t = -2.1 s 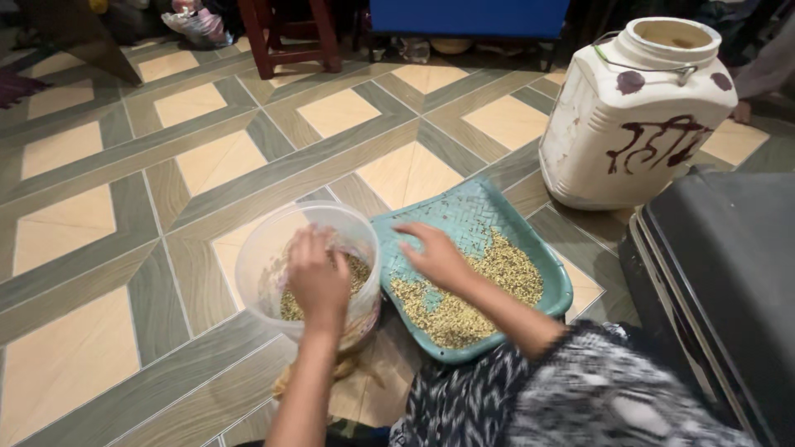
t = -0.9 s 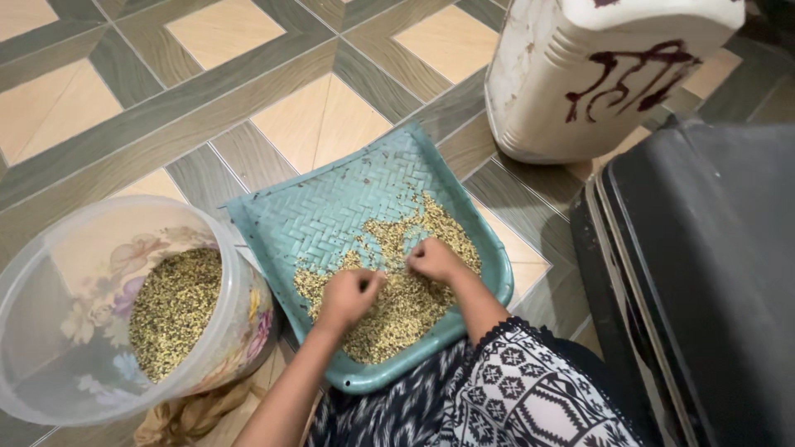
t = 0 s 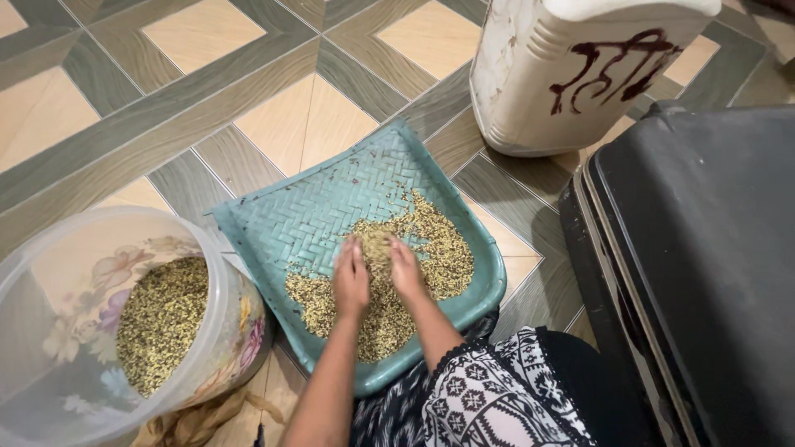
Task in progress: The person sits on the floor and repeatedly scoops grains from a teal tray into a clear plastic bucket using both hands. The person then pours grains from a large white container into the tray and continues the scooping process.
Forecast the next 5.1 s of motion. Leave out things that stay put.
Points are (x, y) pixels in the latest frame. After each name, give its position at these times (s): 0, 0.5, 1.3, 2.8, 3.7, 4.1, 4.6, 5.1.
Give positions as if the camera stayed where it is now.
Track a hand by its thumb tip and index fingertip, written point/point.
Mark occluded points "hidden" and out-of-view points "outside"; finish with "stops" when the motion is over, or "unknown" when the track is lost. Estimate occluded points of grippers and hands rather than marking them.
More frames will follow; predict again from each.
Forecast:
left hand: (355, 246)/(358, 236) (319, 254)/(338, 263) (336, 253)/(341, 264) (77, 262)/(127, 238) (372, 341)/(367, 348) (352, 288)/(349, 291) (367, 248)/(364, 258) (424, 289)/(412, 268)
right hand: (395, 245)/(387, 233) (395, 245)/(382, 264) (387, 245)/(388, 261) (129, 248)/(131, 258) (399, 320)/(415, 326) (403, 259)/(401, 249) (409, 244)/(414, 239) (411, 247)/(413, 243)

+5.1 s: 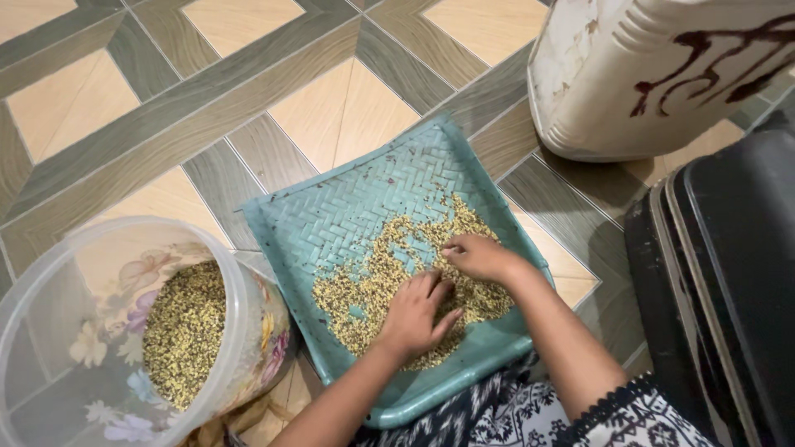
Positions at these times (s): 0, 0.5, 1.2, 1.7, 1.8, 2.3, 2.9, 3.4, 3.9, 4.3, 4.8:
yellow-green grains: (412, 281) (416, 285) (411, 286) (424, 333) (424, 333) (424, 333) (424, 333) (424, 333) (405, 292) (417, 296) (423, 307)
left hand: (456, 309)/(445, 282) (431, 256)/(428, 276) (405, 227)/(429, 259) (253, 243)/(296, 287) (154, 229)/(211, 275) (84, 272)/(164, 252) (99, 299)/(142, 289) (366, 343)/(360, 306) (378, 276)/(332, 262) (398, 251)/(375, 227) (394, 295)/(392, 288)
right hand: (445, 256)/(447, 250) (439, 255)/(440, 250) (434, 242)/(424, 246) (335, 239)/(310, 243) (272, 226)/(244, 227) (181, 239)/(156, 257) (54, 279)/(79, 269) (437, 329)/(440, 314) (450, 249)/(464, 221) (434, 256)/(431, 230) (448, 272)/(453, 277)

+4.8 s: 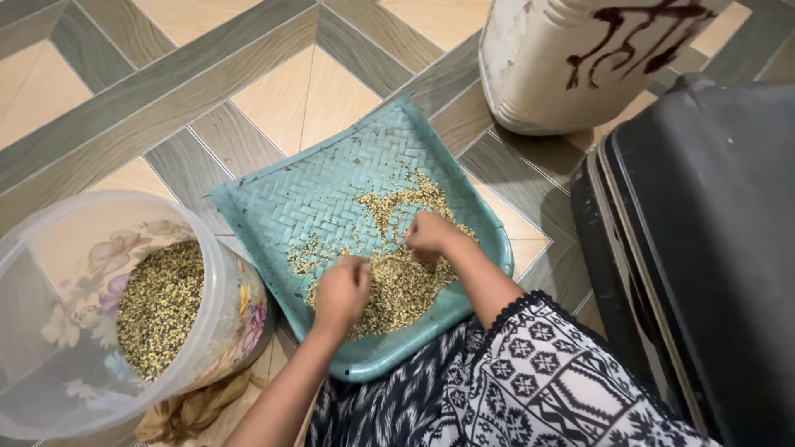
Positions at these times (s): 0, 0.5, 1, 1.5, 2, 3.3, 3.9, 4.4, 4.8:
yellow-green grains: (390, 276) (392, 275) (391, 271) (395, 264) (392, 267) (390, 257) (395, 255) (403, 260) (403, 260)
left hand: (363, 270)/(361, 265) (372, 257)/(354, 259) (372, 262)/(363, 276) (383, 247)/(376, 250) (356, 261)/(343, 280) (335, 239)/(360, 213) (355, 219)/(369, 242) (270, 219)/(289, 251) (75, 231)/(144, 239)
right hand: (414, 247)/(419, 252) (404, 242)/(420, 245) (394, 262)/(405, 261) (395, 247)/(406, 247) (418, 252)/(430, 255) (365, 224)/(356, 229) (398, 227)/(388, 243) (332, 225)/(323, 242) (183, 206)/(134, 235)

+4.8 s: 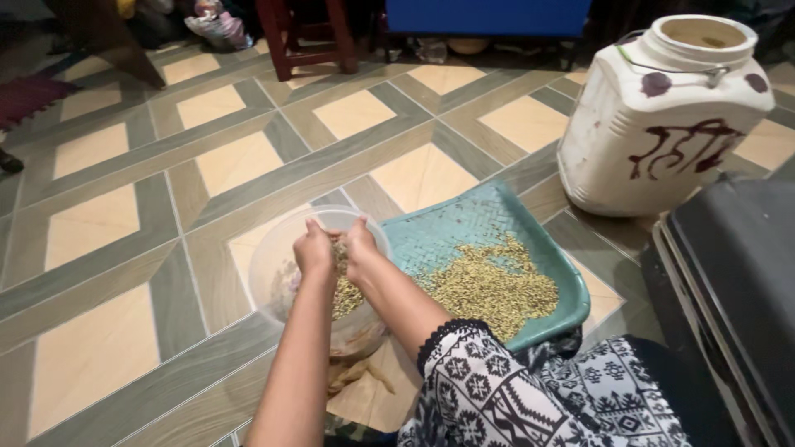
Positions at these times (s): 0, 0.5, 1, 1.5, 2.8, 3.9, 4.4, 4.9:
yellow-green grains: (491, 291) (491, 291) (491, 291) (475, 302) (478, 281) (470, 267) stops
left hand: (309, 218)/(333, 234) (296, 231)/(311, 231) (437, 280)/(438, 270) (468, 285)/(462, 267) (473, 271)/(467, 261) (448, 241)/(468, 225) (452, 238)/(471, 226) (452, 236)/(475, 222)
right hand: (362, 216)/(332, 228) (314, 224)/(301, 237) (470, 273)/(478, 277) (492, 295)/(489, 277) (484, 277)/(492, 269) (504, 247)/(481, 230) (501, 242)/(481, 225) (508, 242)/(486, 223)

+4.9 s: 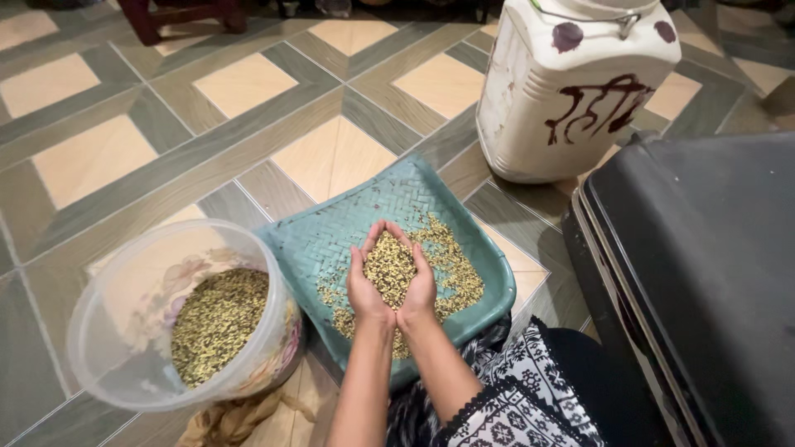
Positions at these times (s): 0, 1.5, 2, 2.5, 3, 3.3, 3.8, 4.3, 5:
teal woven plastic tray: (391, 267) (391, 267) (396, 267) (380, 240) (374, 220) (373, 223) (392, 254) stops
yellow-green grains: (389, 267) (415, 280) (415, 280) (415, 280) (415, 280) (415, 280) (415, 280) (411, 311) (403, 291)
left hand: (352, 248)/(378, 225) (161, 279)/(123, 261) (380, 318)/(371, 295) (377, 312)/(366, 282) (381, 309)/(367, 275) (391, 308)/(364, 278) (379, 304)/(358, 280) (383, 296)/(369, 299) (363, 272)/(354, 274)
right hand: (419, 245)/(391, 225) (187, 248)/(186, 212) (474, 240)/(492, 225) (466, 211)/(472, 216) (474, 204)/(480, 216) (474, 207)/(483, 214) (467, 219)/(467, 202) (431, 286)/(432, 282) (433, 258)/(447, 245)

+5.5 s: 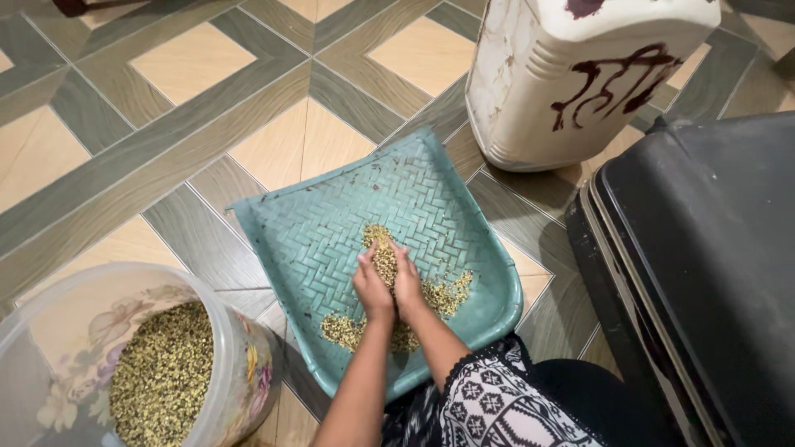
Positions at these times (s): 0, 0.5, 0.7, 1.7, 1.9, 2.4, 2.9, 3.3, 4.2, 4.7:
yellow-green grains: (383, 261) (378, 260) (375, 260) (371, 265) (346, 261) (138, 270) (164, 305) (170, 310) (171, 355) (171, 355)
left hand: (361, 253)/(371, 240) (351, 247)/(364, 233) (334, 245)/(359, 218) (327, 253)/(358, 227) (290, 251)/(324, 227) (10, 311)/(57, 263) (85, 306)/(108, 293) (97, 352)/(99, 323) (379, 343)/(365, 335) (367, 244)/(362, 251)
right hand: (406, 249)/(389, 243) (402, 245)/(384, 240) (407, 235)/(375, 222) (403, 251)/(373, 225) (376, 253)/(336, 226) (156, 248)/(106, 250) (106, 299)/(128, 283) (144, 379)/(163, 372) (435, 326)/(438, 324) (425, 254)/(432, 235)

